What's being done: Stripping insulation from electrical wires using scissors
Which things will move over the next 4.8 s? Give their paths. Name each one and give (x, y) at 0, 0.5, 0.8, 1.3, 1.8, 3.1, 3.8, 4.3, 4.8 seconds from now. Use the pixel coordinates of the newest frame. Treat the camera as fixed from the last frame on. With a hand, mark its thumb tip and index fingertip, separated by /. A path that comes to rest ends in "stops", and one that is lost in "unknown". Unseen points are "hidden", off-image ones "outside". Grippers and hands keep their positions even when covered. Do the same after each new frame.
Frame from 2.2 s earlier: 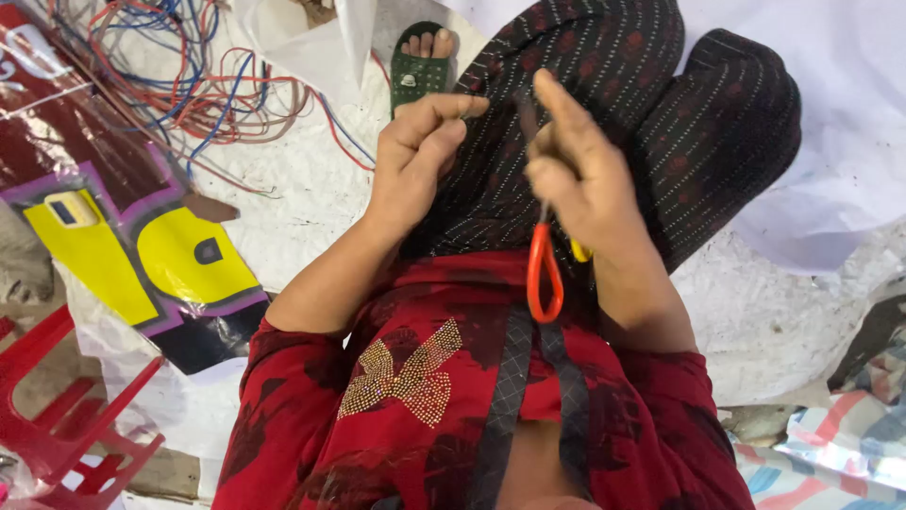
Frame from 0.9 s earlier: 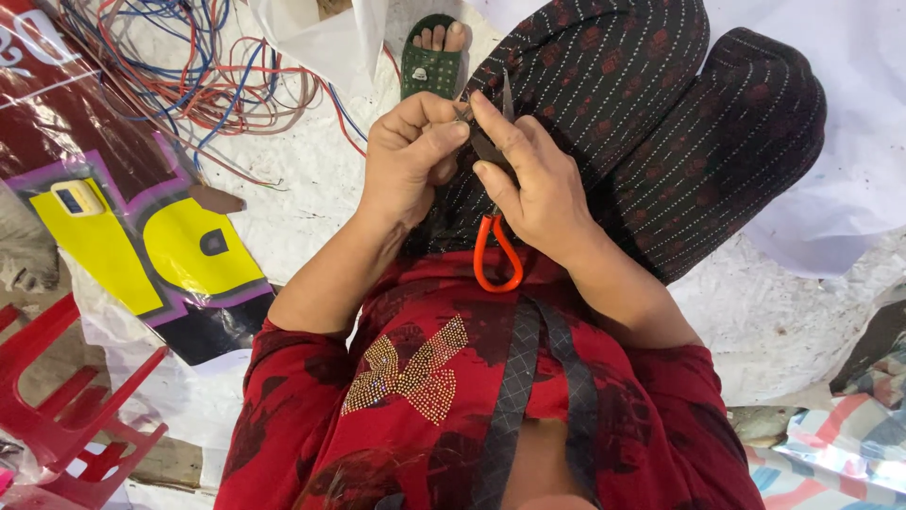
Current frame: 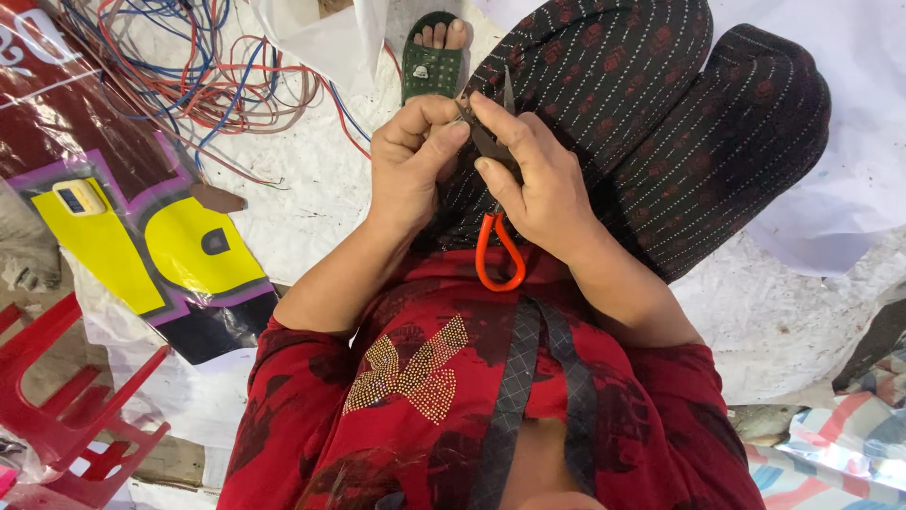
scissors with red and yellow handles: (503, 177) (506, 182) (518, 192) (514, 179) (513, 198) (510, 185) (516, 191) stops
short black power cord with plug: (464, 113) (463, 113) (452, 120) (465, 126) (470, 123) (455, 128) (448, 124) (462, 118) (469, 119)
left hand: (458, 134)/(454, 116) (459, 131)/(451, 123) (433, 125)/(450, 106) (450, 138)/(465, 130) (463, 134)/(468, 132) (474, 135)/(468, 140) (463, 141)/(465, 136) (466, 125)/(474, 120) (472, 129)/(470, 129)
right hand: (484, 164)/(479, 99) (486, 163)/(476, 108) (507, 165)/(504, 86) (507, 159)/(499, 94) (495, 177)/(488, 119) (491, 175)/(487, 113) (498, 176)/(484, 117) (501, 184)/(503, 93) (498, 173)/(487, 114)

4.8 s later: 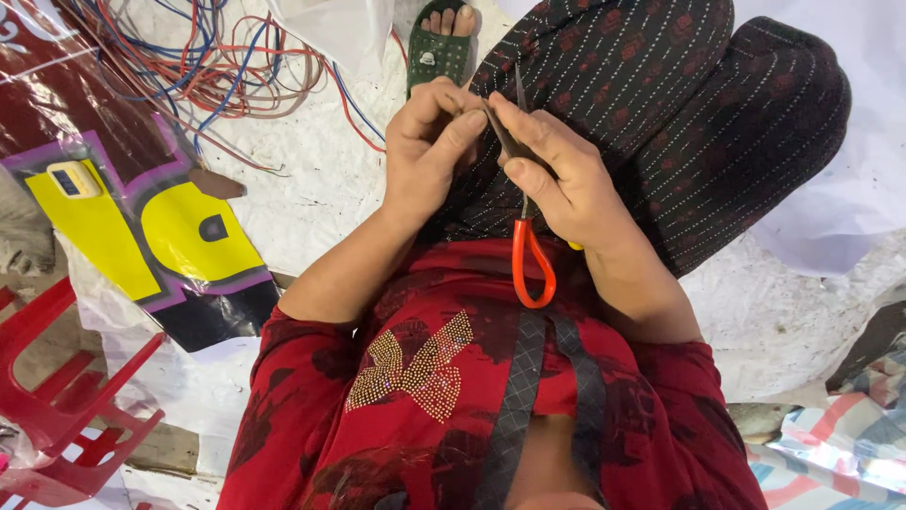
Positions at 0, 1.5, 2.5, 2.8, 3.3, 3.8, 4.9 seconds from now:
scissors with red and yellow handles: (525, 190) (522, 189) (528, 176) (526, 174) (556, 166) (575, 138) (638, 66)
short black power cord with plug: (476, 108) (471, 106) (488, 121) (489, 113) (501, 108) (515, 126) (548, 132)
left hand: (478, 118)/(476, 118) (471, 108)/(485, 105) (478, 133)/(493, 119) (486, 133)/(496, 129) (498, 125)/(501, 118) (508, 133)/(513, 137) (532, 138)/(539, 136)
right hand: (505, 166)/(495, 103) (505, 169)/(485, 119) (502, 163)/(543, 70) (487, 177)/(518, 91) (549, 228)/(603, 160) (567, 184)/(621, 104) (573, 145)/(654, 40)

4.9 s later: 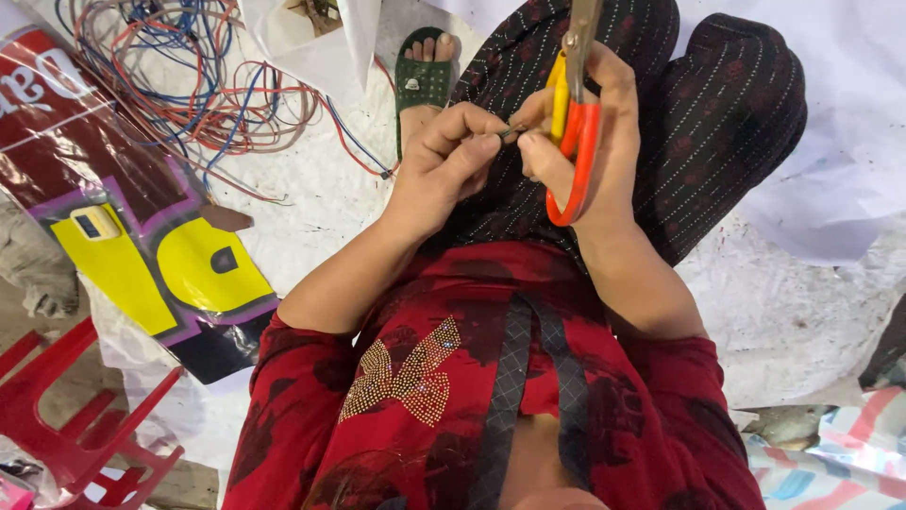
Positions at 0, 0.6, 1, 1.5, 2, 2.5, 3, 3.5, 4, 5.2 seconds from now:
scissors with red and yellow handles: (575, 68) (684, 46) (503, 174) (506, 158) (505, 161) (503, 159) (501, 157) (516, 150) (506, 153) (502, 154)
short black power cord with plug: (504, 135) (446, 110) (405, 95) (433, 104) (433, 112) (429, 114) (424, 120) (434, 114) (442, 124) (432, 118)
left hand: (491, 141)/(498, 139) (437, 124)/(445, 113) (399, 111)/(406, 89) (423, 126)/(436, 93) (439, 135)/(439, 110) (436, 133)/(437, 124) (438, 133)/(433, 135) (443, 129)/(437, 103) (437, 138)/(454, 109) (438, 129)/(437, 116)
right hand: (529, 144)/(585, 44) (621, 77)/(632, 73) (490, 253)/(516, 137) (487, 229)/(508, 134) (488, 224)/(509, 138) (486, 217)/(508, 139) (485, 216)/(507, 139) (492, 217)/(531, 128) (508, 204)/(510, 134) (485, 214)/(512, 131)

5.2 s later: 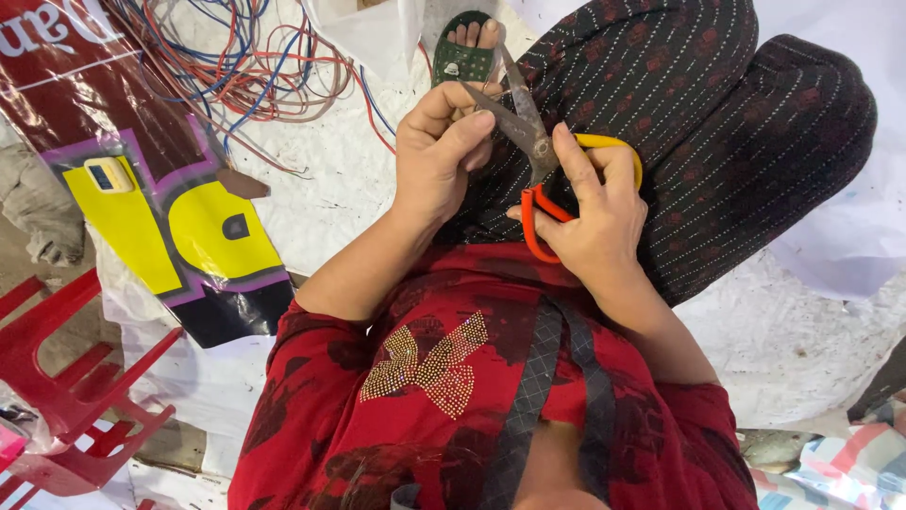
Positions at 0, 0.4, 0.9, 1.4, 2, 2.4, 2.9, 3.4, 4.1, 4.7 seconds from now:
scissors with red and yellow handles: (544, 152) (542, 151) (545, 150) (542, 153) (574, 139) (571, 143) (586, 144) (569, 150) (561, 155) (701, 105)
short black power cord with plug: (481, 106) (478, 106) (481, 104) (477, 104) (481, 89) (497, 92) (506, 90) (473, 122) (473, 127) (517, 103)
left hand: (486, 119)/(487, 104) (481, 120)/(467, 126) (487, 118)/(485, 110) (473, 117)/(467, 128) (463, 95)/(474, 78) (495, 103)/(507, 73) (500, 106)/(505, 90) (502, 113)/(518, 93) (503, 116)/(505, 114) (505, 112)/(519, 94)
right hand: (516, 211)/(560, 129) (514, 211)/(559, 129) (517, 210)/(562, 127) (525, 201)/(557, 130) (538, 196)/(590, 113) (538, 213)/(591, 115) (536, 212)/(607, 117) (541, 219)/(585, 126) (547, 211)/(574, 133) (620, 174)/(696, 71)

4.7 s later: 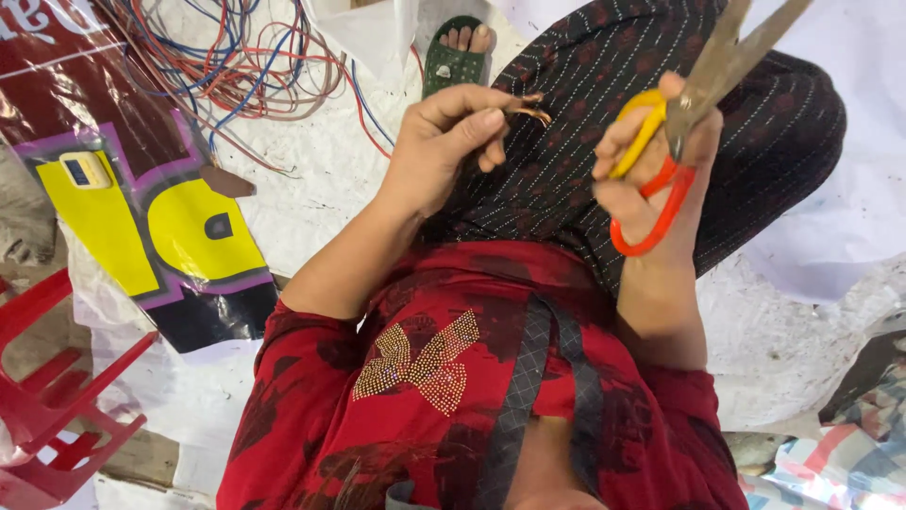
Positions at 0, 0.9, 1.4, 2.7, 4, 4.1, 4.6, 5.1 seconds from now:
scissors with red and yellow handles: (682, 116) (631, 91) (660, 104) (576, 134) (562, 138) (563, 138) (628, 124) (679, 130)
short black power cord with plug: (510, 111) (526, 131) (503, 94) (516, 91) (518, 99) (518, 99) (511, 88) (556, 123)
left hand: (498, 118)/(512, 102) (521, 141)/(528, 127) (499, 83)/(517, 82) (516, 89)/(541, 68) (521, 112)/(512, 116) (520, 112)/(512, 114) (503, 98)/(520, 79) (542, 134)/(549, 132)
right hand: (607, 180)/(678, 84) (580, 107)/(643, 30) (568, 178)/(676, 53) (532, 194)/(593, 105) (526, 194)/(582, 109) (526, 194)/(582, 110) (559, 174)/(654, 97) (606, 170)/(673, 99)

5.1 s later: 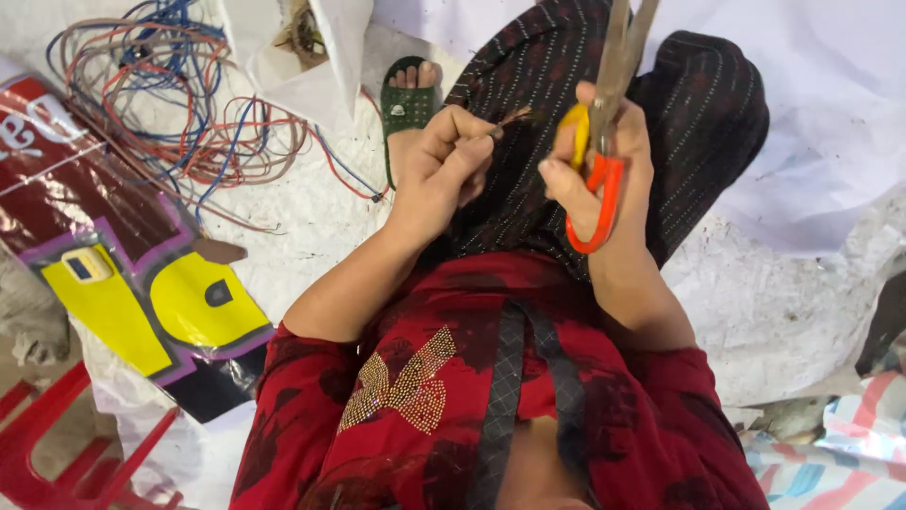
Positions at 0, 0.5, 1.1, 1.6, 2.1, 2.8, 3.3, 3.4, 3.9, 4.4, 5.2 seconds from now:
scissors with red and yellow handles: (603, 116) (589, 115) (593, 127) (584, 139) (550, 131) (543, 156) (537, 164) (541, 164) (599, 145) (607, 129) (638, 115)
short black power cord with plug: (494, 132) (516, 148) (509, 127) (520, 129) (487, 122) (483, 127) (480, 124) (487, 129) (505, 126) (535, 144) (534, 146)
left hand: (484, 144)/(490, 141) (507, 161)/(509, 164) (506, 133)/(498, 122) (528, 155)/(519, 127) (484, 134)/(487, 135) (482, 144)/(486, 146) (482, 138)/(482, 141) (481, 140)/(480, 146) (486, 133)/(508, 127) (513, 149)/(525, 154) (525, 163)/(535, 147)
right hand: (550, 165)/(589, 90) (539, 143)/(592, 71) (535, 152)/(605, 90) (526, 147)/(599, 101) (502, 207)/(556, 85) (508, 216)/(542, 119) (521, 224)/(533, 136) (524, 216)/(537, 138) (557, 217)/(603, 87) (549, 157)/(594, 91) (564, 146)/(644, 78)

